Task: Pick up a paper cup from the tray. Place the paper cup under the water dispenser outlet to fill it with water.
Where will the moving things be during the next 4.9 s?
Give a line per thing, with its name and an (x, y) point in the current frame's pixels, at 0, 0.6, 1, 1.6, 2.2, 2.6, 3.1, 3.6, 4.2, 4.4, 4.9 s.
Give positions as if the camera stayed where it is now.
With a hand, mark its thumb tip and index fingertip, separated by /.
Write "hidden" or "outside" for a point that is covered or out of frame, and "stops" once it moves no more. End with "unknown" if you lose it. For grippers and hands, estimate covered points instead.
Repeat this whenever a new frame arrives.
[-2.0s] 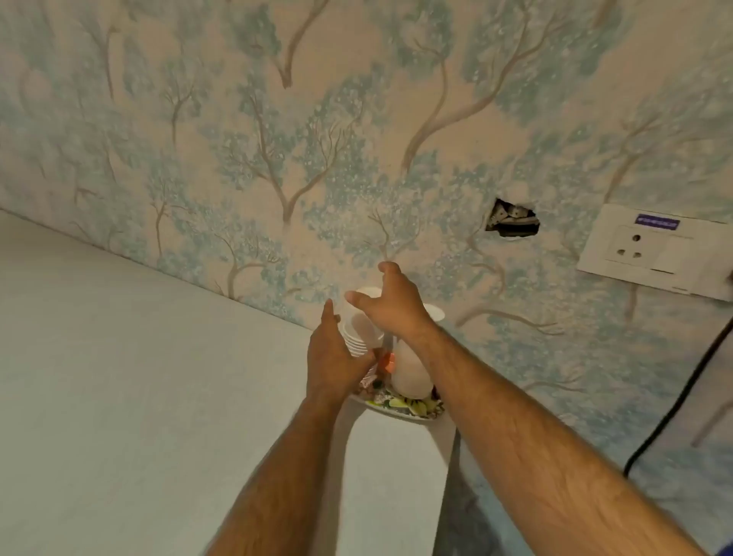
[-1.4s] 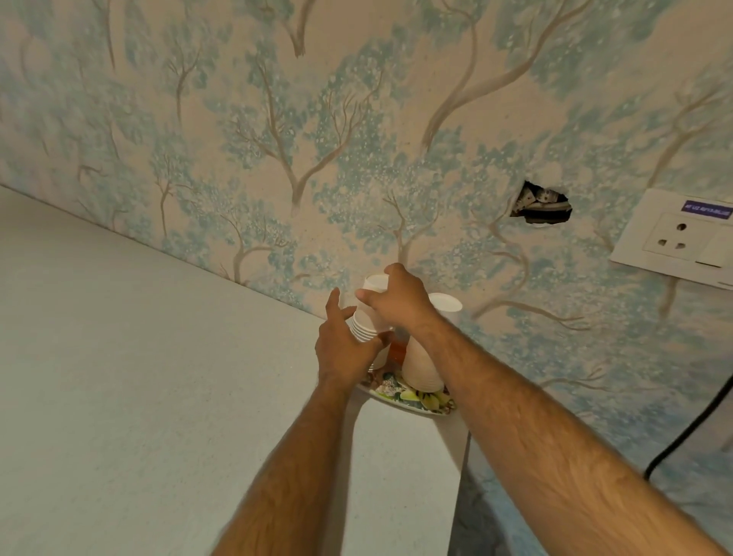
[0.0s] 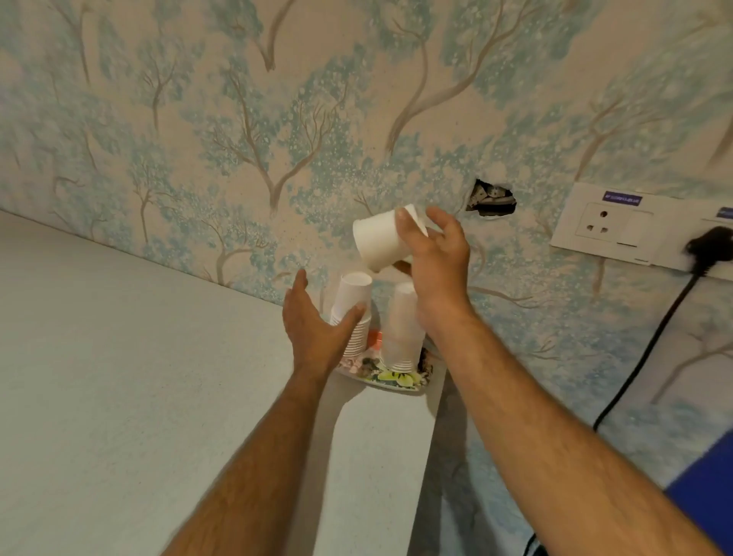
white paper cup: (387, 237) (502, 482) outside outside outside outside outside stops
left hand: (362, 302)/(304, 271) (543, 426)/(524, 390) outside outside outside outside outside outside outside stops
right hand: (400, 213)/(424, 209) (529, 532)/(503, 465) outside outside outside outside outside outside outside outside outside

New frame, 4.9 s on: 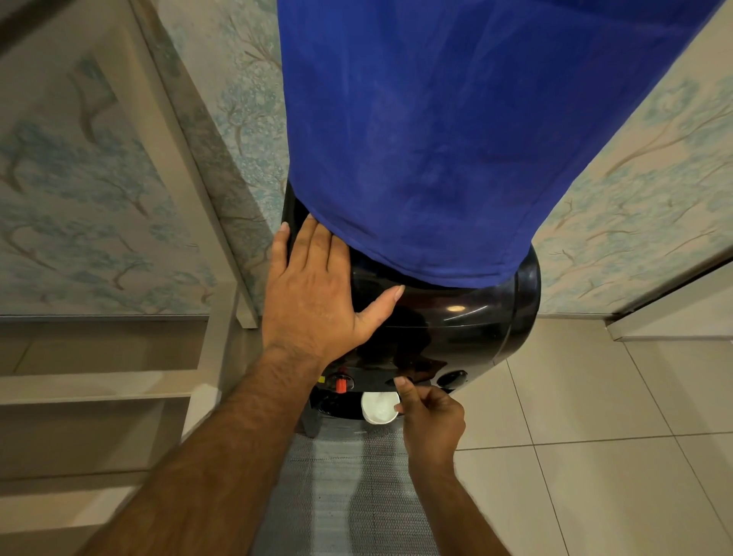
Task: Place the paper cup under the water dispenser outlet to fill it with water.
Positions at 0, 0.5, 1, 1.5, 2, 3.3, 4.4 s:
right hand: (399, 378)/(400, 401) (398, 378)/(399, 400) (399, 379)/(401, 402) (400, 377)/(400, 399) (399, 378)/(400, 399) (403, 396)/(403, 415) (353, 420)/(386, 394)

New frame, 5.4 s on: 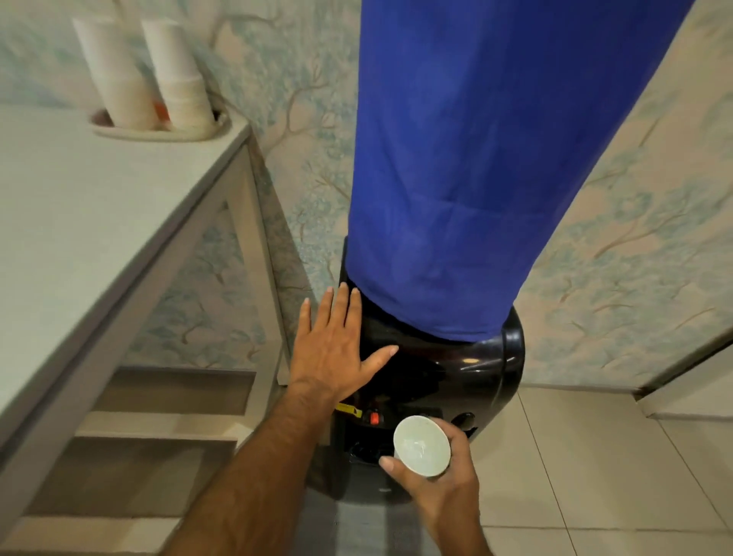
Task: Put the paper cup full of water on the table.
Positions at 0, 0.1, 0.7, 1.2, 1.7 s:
white paper cup: (421, 448) (415, 432) (282, 252) (78, 196) outside
left hand: (395, 343)/(353, 288) (381, 329)/(337, 273) (200, 220)/(130, 153) outside outside
right hand: (378, 477)/(423, 426) (369, 463)/(415, 410) (218, 255)/(288, 212) outside/(78, 143) outside

